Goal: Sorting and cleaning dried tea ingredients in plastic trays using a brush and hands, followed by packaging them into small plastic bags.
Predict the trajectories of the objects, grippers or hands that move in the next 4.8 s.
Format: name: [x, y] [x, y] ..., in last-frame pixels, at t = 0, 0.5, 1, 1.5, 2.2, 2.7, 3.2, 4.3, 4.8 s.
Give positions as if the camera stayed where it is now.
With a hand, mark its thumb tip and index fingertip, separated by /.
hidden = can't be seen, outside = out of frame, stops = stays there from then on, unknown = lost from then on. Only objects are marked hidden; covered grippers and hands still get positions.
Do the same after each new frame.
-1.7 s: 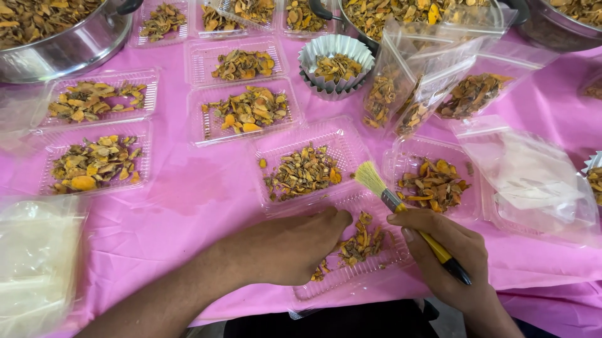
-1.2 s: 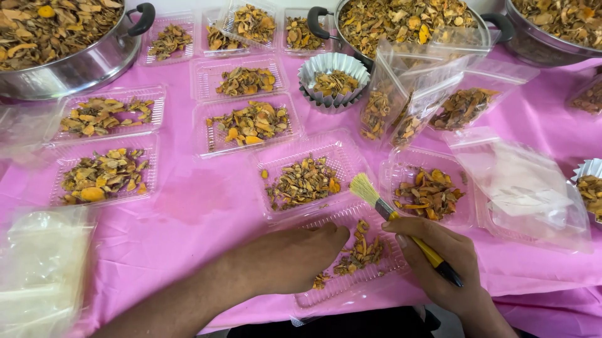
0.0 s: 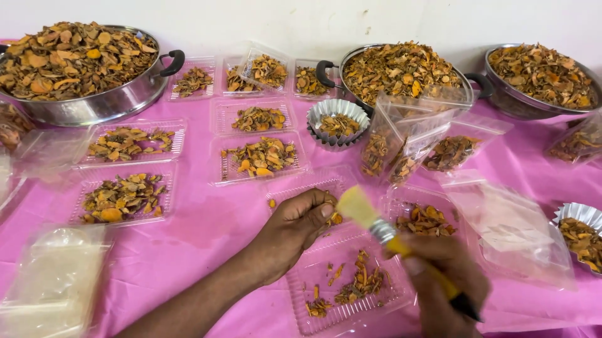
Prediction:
yellow-handled brush: [409, 253] [417, 256] [421, 292] [473, 284] [400, 291] [417, 284] [422, 275] [443, 276] [421, 289]
left hand: [331, 206]/[338, 214] [338, 216]/[333, 230] [392, 203]/[395, 219] [381, 236]/[385, 215] [337, 281]/[366, 279] [327, 301]/[348, 285] [316, 284]/[331, 276] [349, 223]/[337, 236] [348, 222]/[340, 234]
right hand: [412, 260]/[405, 242] [417, 261]/[411, 243] [415, 294]/[404, 283] [463, 284]/[457, 270] [388, 302]/[376, 289] [412, 288]/[404, 280] [416, 279]/[409, 271] [456, 292]/[438, 263] [423, 306]/[409, 284]

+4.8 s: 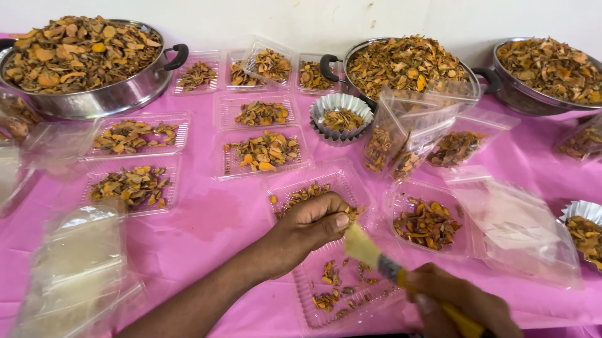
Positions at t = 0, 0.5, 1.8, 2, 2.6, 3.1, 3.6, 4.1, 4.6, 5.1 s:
yellow-handled brush: [420, 286] [445, 296] [413, 309] [377, 307] [477, 281] [446, 283] [433, 291] [430, 282] [505, 267] [421, 268]
left hand: [347, 219]/[338, 231] [362, 223]/[357, 232] [308, 240]/[345, 223] [338, 237]/[332, 234] [389, 221]/[378, 226] [337, 259]/[373, 237] [342, 310]/[333, 275] [314, 296]/[340, 276] [369, 212]/[361, 224] [349, 207]/[351, 220]
right hand: [421, 304]/[407, 281] [444, 302]/[436, 288] [395, 313]/[391, 307] [362, 314]/[356, 310] [485, 282]/[471, 267] [438, 284]/[434, 281] [427, 296]/[422, 287] [424, 290]/[420, 280] [511, 269]/[494, 253] [426, 269]/[413, 261]

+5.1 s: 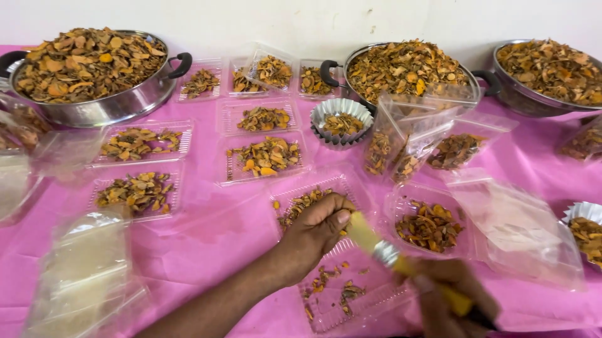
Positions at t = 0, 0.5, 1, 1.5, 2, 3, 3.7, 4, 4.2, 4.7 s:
yellow-handled brush: [419, 272] [420, 296] [447, 291] [404, 302] [421, 311] [406, 307] [424, 294] [423, 295] [442, 290] [426, 302]
left hand: [348, 212]/[350, 225] [383, 211]/[378, 222] [401, 208]/[417, 213] [334, 243]/[346, 225] [326, 247]/[349, 218] [330, 250]/[348, 219] [299, 332]/[352, 290] [298, 311]/[327, 306] [333, 274]/[342, 274] [351, 245]/[355, 254]
right hand: [423, 273]/[411, 265] [416, 297]/[407, 293] [444, 291]/[439, 289] [400, 324]/[395, 308] [403, 309]/[405, 311] [397, 320]/[386, 302] [420, 302]/[409, 289] [420, 304]/[413, 294] [440, 296]/[431, 283] [428, 316]/[417, 300]

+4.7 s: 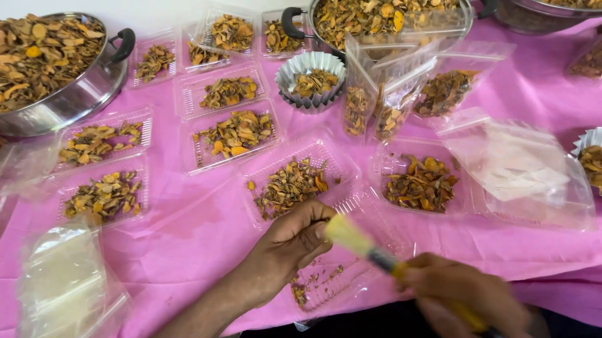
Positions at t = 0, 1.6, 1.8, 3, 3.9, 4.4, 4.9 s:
yellow-handled brush: [414, 279] [405, 269] [404, 271] [382, 298] [324, 292] [403, 257] [411, 261]
right hand: [416, 293]/[403, 279] [403, 274]/[394, 263] [401, 280]/[393, 272] [387, 301]/[379, 297] [326, 289]/[325, 294] [402, 255]/[390, 249] [399, 264]/[386, 259]

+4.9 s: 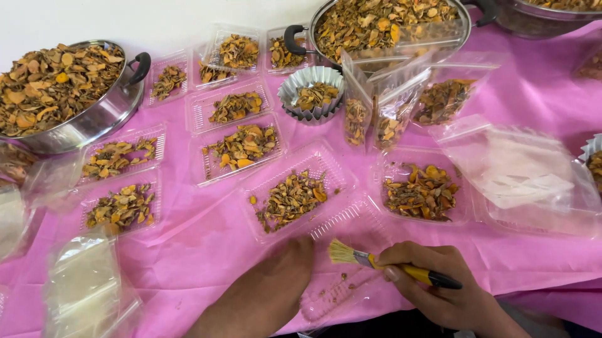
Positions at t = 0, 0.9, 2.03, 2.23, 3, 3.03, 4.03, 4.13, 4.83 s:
yellow-handled brush: [395, 267] [371, 251] [381, 262] stops
small clear zip bag: [501, 168] [501, 168] [518, 172] [328, 186] [342, 156] [343, 158] [344, 212] [343, 212] [337, 148]
left hand: [281, 279]/[313, 258] [340, 201]/[321, 214] [329, 224]/[349, 231] [308, 221]/[330, 214] [300, 179]/[294, 192] [311, 192]/[304, 203] [339, 225]/[299, 241] [339, 223]/[291, 239] [279, 161]/[285, 170]
right hand: [390, 270]/[379, 265] [370, 277]/[350, 260] [559, 265]/[579, 245] [359, 262]/[353, 251] [354, 157]/[346, 152] [349, 160]/[345, 159] [348, 205]/[341, 189] [354, 200]/[354, 198] [401, 138]/[397, 126]

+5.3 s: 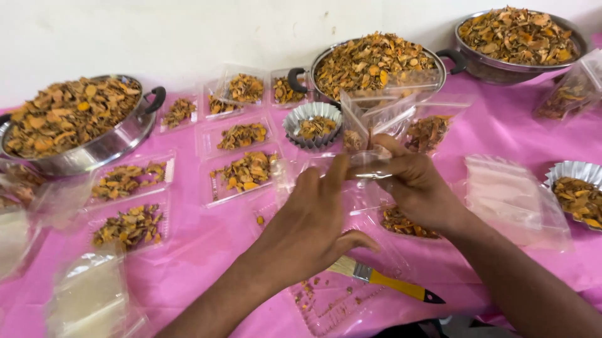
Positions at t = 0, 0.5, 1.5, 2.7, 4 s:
small clear zip bag: [353, 188] [394, 191] [394, 195] [395, 187] [384, 166]
pinch of dried tea pieces: hidden hidden [422, 214] [434, 175] [410, 146]
left hand: [371, 245]/[352, 160] [413, 222]/[398, 160] [390, 217]/[381, 177] [395, 220]/[378, 167] [401, 198]/[379, 158]
right hand: [373, 177]/[350, 173] [403, 189]/[389, 191] [423, 235]/[396, 199] [438, 177]/[433, 168] [421, 158]/[393, 134]

